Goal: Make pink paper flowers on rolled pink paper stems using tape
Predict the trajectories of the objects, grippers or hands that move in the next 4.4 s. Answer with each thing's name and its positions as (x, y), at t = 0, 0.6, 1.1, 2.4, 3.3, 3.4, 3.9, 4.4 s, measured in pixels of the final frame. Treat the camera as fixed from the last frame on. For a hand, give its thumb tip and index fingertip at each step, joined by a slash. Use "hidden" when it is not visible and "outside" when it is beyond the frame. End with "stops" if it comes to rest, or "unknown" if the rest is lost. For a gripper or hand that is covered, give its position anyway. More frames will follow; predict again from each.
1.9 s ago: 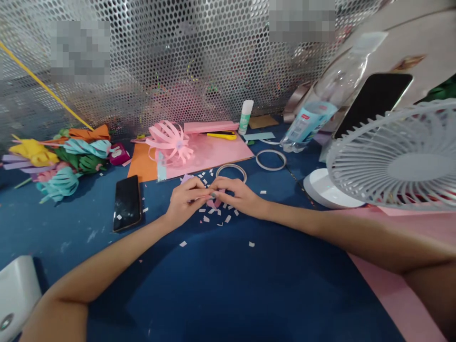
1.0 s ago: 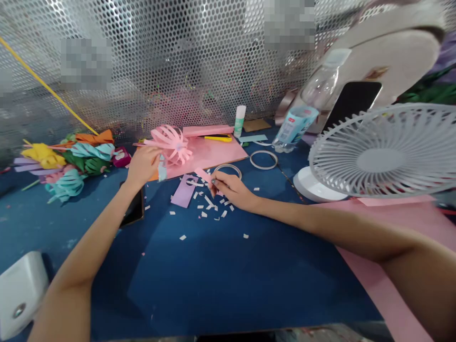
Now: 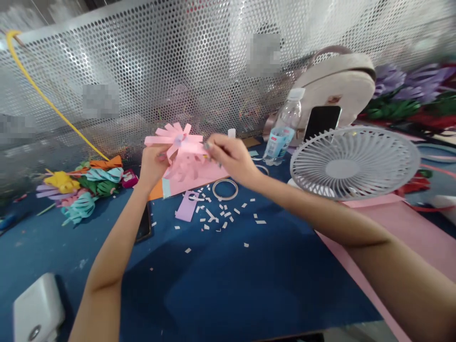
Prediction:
pink looped paper flower: (178, 150) (175, 142) (174, 143) (174, 145) (175, 146) (175, 146) (172, 145) (170, 144)
narrow pink paper strip: (192, 145) (197, 103) (193, 108) (172, 119) (175, 121) (175, 121) (172, 119) (171, 118)
left hand: (173, 153)/(179, 152) (171, 146)/(174, 148) (171, 144)/(173, 147) (169, 148)/(163, 155) (170, 148)/(173, 152) (170, 147)/(172, 151) stops
right hand: (205, 142)/(215, 157) (181, 110)/(181, 112) (177, 112)/(177, 114) (175, 117)/(168, 121) (175, 118)/(168, 121) (176, 119)/(169, 121) (173, 119)/(172, 123) (174, 118)/(173, 123)

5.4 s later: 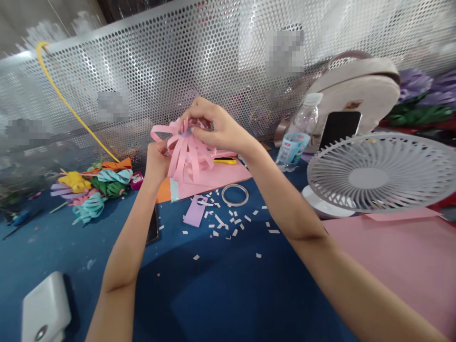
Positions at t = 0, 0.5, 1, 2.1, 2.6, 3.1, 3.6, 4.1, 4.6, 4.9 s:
pink looped paper flower: (186, 148) (185, 143) (182, 141) (183, 142) (184, 142) (186, 144) (186, 147) (187, 146) (181, 143) (178, 141)
narrow pink paper strip: (185, 123) (185, 115) (200, 113) (198, 112) (199, 111) (201, 110) (186, 115) (190, 118) (191, 123) (197, 138)
left hand: (186, 150)/(183, 156) (180, 145)/(181, 152) (176, 142)/(181, 138) (177, 143)/(183, 140) (179, 142)/(183, 142) (181, 145)/(186, 146) (185, 148)/(184, 150) (178, 147)/(186, 145) (175, 145)/(181, 139) (175, 142)/(177, 138)
right hand: (194, 130)/(184, 134) (189, 115)/(181, 112) (180, 117)/(186, 119) (183, 119)/(180, 117) (184, 115)/(185, 119) (187, 120)/(189, 111) (185, 123)/(186, 120) (191, 121)/(193, 124) (190, 122)/(191, 123) (190, 124)/(191, 127)

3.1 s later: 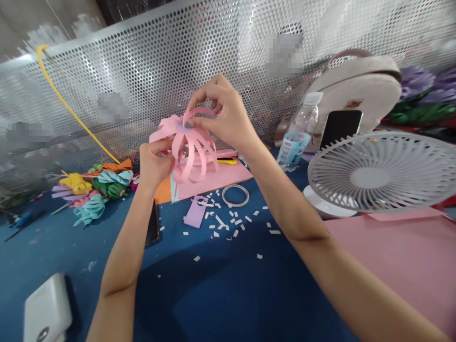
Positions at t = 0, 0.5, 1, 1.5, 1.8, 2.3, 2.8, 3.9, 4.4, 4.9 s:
pink looped paper flower: (185, 145) (185, 148) (186, 147) (181, 144) (178, 142) (176, 141) (178, 143) (186, 148) (182, 144) (180, 144)
narrow pink paper strip: (199, 111) (185, 116) (189, 119) (191, 124) (196, 139) (202, 152) (203, 118) (165, 68) (210, 150) (189, 113)
left hand: (180, 146)/(185, 147) (184, 150)/(184, 151) (178, 148)/(186, 146) (175, 146)/(181, 140) (174, 143)/(177, 139) (175, 143)/(178, 140) (186, 146)/(181, 150) (183, 149)/(189, 146) (177, 144)/(183, 144) (174, 144)/(182, 140)
right hand: (186, 121)/(188, 113) (184, 125)/(185, 121) (190, 122)/(193, 125) (189, 123)/(190, 124) (189, 125)/(190, 128) (191, 127)/(189, 128) (190, 128)/(193, 125) (185, 110)/(191, 114) (199, 121)/(190, 127) (191, 120)/(195, 122)

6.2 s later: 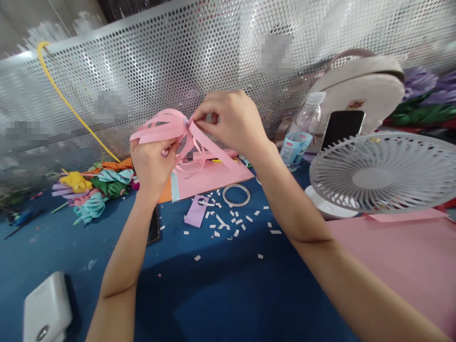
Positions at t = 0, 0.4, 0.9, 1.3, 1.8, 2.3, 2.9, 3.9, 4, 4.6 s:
pink looped paper flower: (173, 141) (172, 141) (175, 141) (177, 143) (179, 143) (184, 145) (184, 143) (177, 141) (178, 141) (181, 145)
narrow pink paper strip: (212, 147) (145, 93) (149, 89) (170, 86) (164, 84) (155, 77) (174, 94) (164, 128) (165, 128) (172, 130)
left hand: (179, 141)/(179, 135) (181, 140)/(180, 138) (183, 142)/(185, 140) (185, 144)/(185, 142) (184, 143)/(185, 140) stops
right hand: (198, 122)/(196, 127) (196, 121)/(195, 117) (199, 124)/(200, 125) (202, 123)/(199, 114) (201, 112)/(194, 127) (198, 119)/(191, 118) (199, 117)/(196, 118) (190, 118)/(189, 125) (191, 115)/(188, 125) (201, 116)/(193, 125)

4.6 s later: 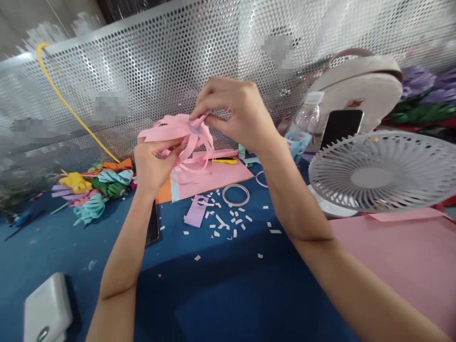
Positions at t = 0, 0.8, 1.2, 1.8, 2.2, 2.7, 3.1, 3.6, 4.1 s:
narrow pink paper strip: (171, 130) (197, 114) (199, 115) (196, 111) (197, 112) (195, 114) (193, 113) (190, 106) (190, 106)
right hand: (200, 116)/(192, 125) (206, 114)/(196, 115) (196, 107)/(194, 117) (199, 104)/(190, 117) (191, 100)/(195, 112) (197, 98)/(192, 113) (203, 104)/(194, 119) (191, 110)/(193, 118) (196, 116)/(201, 122)

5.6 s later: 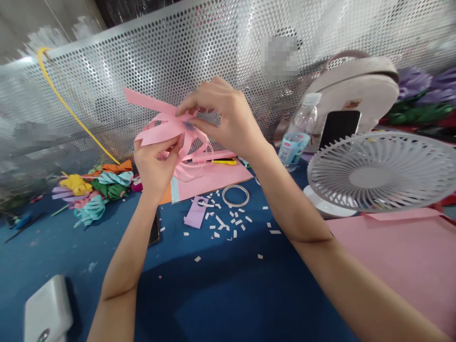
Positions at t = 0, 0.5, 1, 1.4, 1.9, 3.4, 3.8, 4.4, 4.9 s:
pink looped paper flower: (177, 143) (174, 142) (170, 140) (175, 143) (181, 146) (190, 149) (185, 157) (186, 162) (181, 165)
narrow pink paper strip: (154, 103) (166, 114) (174, 93) (181, 94) (188, 94) (187, 112) (176, 116) (199, 121) (192, 126)
left hand: (178, 143)/(182, 139) (180, 143)/(182, 138) (178, 142)/(180, 142) (182, 145)/(181, 143) (175, 147)/(182, 139) (185, 155)/(188, 158) (123, 130)/(126, 107) (174, 127)/(176, 118) (166, 132)/(172, 121)
right hand: (189, 120)/(179, 119) (197, 121)/(191, 113) (199, 121)/(199, 114) (208, 123)/(195, 127) (205, 122)/(192, 126) (193, 117)/(195, 122) (185, 122)/(186, 125) (182, 121)/(184, 130) (182, 122)/(181, 132)

